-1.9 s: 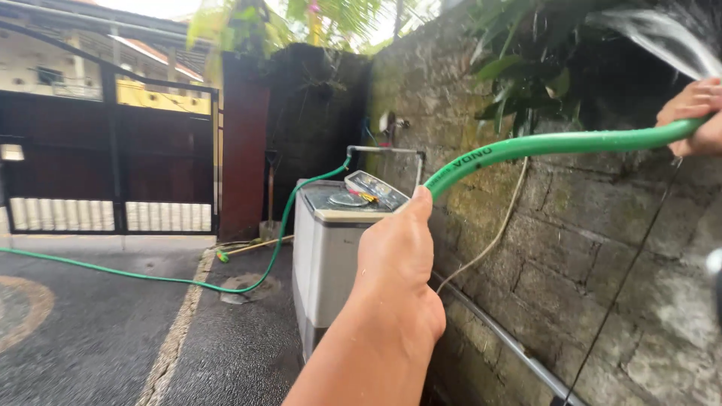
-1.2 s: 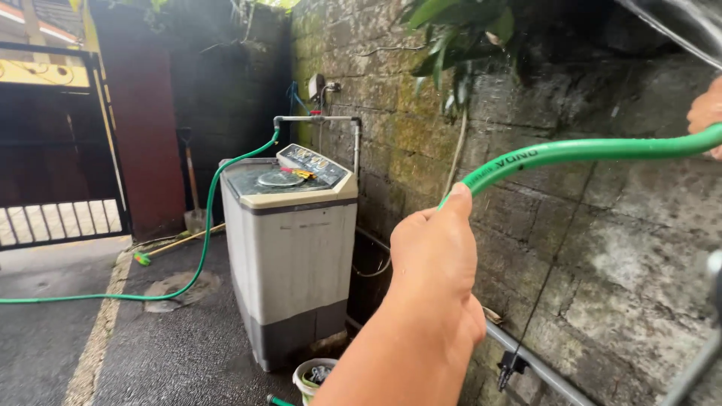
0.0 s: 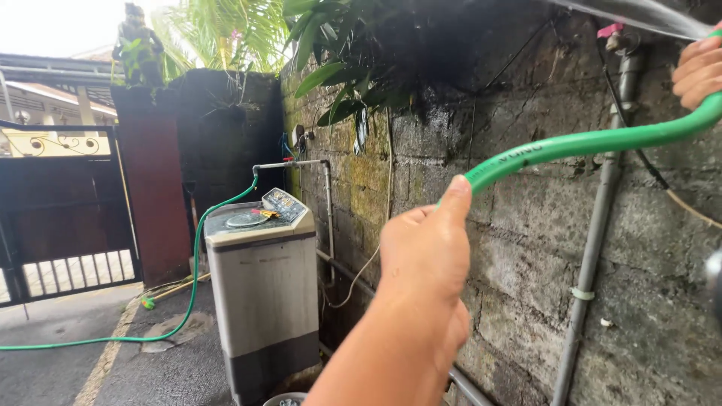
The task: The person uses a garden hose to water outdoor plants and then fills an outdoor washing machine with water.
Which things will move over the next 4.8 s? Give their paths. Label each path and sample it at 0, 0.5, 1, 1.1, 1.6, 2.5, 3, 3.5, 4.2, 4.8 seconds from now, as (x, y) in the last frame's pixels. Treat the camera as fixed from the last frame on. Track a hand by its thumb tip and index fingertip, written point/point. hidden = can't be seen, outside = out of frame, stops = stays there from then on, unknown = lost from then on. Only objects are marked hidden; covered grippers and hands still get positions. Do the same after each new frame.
green garden hose: (575, 143) (563, 145) (568, 158) (566, 163) (572, 175) outside outside outside outside outside
left hand: (461, 178)/(468, 215) (441, 174)/(445, 200) (442, 185)/(444, 212) (443, 188)/(446, 215) (443, 221)/(431, 245) (663, 352)/(623, 372) unknown
right hand: (709, 43)/outside (691, 47)/(705, 50) (703, 59)/(714, 60) (702, 65)/(713, 65) outside outside outside outside outside outside

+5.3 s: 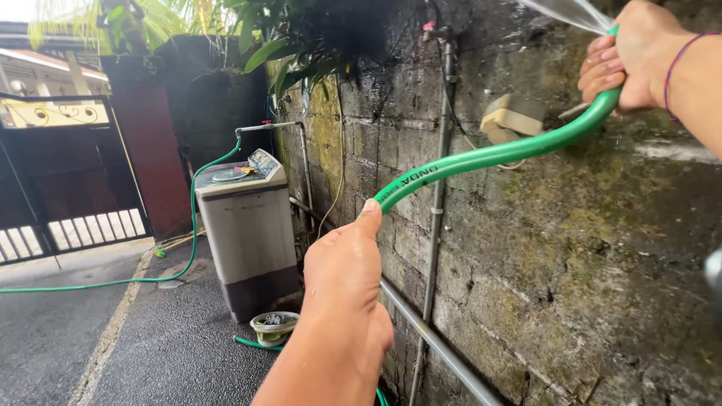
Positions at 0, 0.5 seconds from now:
green garden hose: (494, 155) (346, 170)
left hand: (374, 198)/(379, 218) (183, 217)/(209, 238)
right hand: (607, 28)/(618, 41) (483, 64)/(482, 73)

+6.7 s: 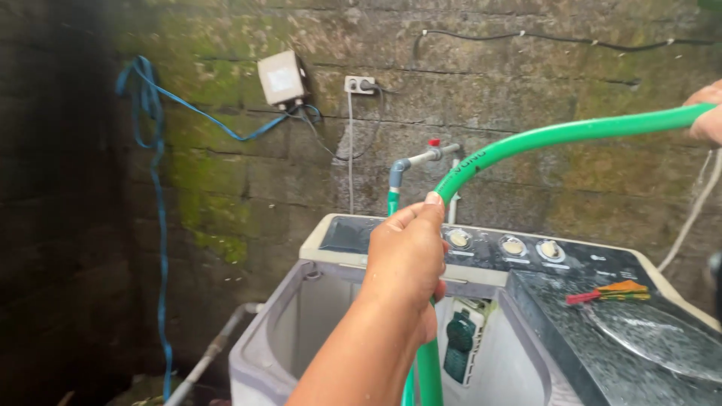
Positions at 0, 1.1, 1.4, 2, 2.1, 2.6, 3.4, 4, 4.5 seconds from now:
green garden hose: (558, 133) (477, 158) (477, 170) (502, 202) (519, 209) (520, 224) (511, 232) (504, 240) (505, 241)
left hand: (437, 196)/(448, 213) (399, 219)/(419, 225) (401, 231)/(423, 242) (410, 272)/(433, 291) (410, 279)/(431, 298) (427, 298)/(428, 312) (425, 302)/(429, 323) (425, 305)/(430, 325) (430, 308)/(434, 329)

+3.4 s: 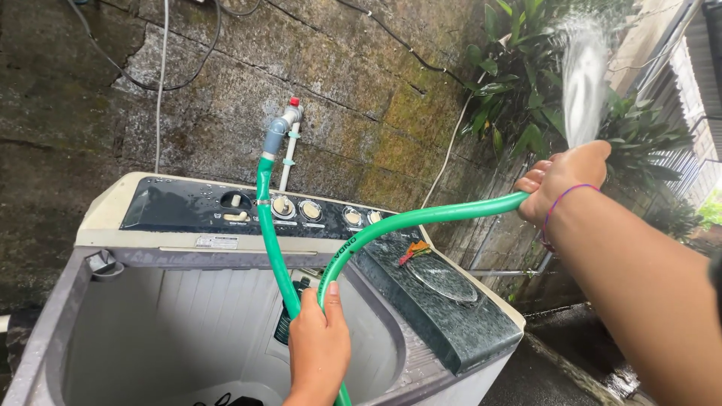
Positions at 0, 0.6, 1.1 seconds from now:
right hand: (589, 150)/(565, 163) (578, 163)/(554, 175) (571, 163)/(550, 174)

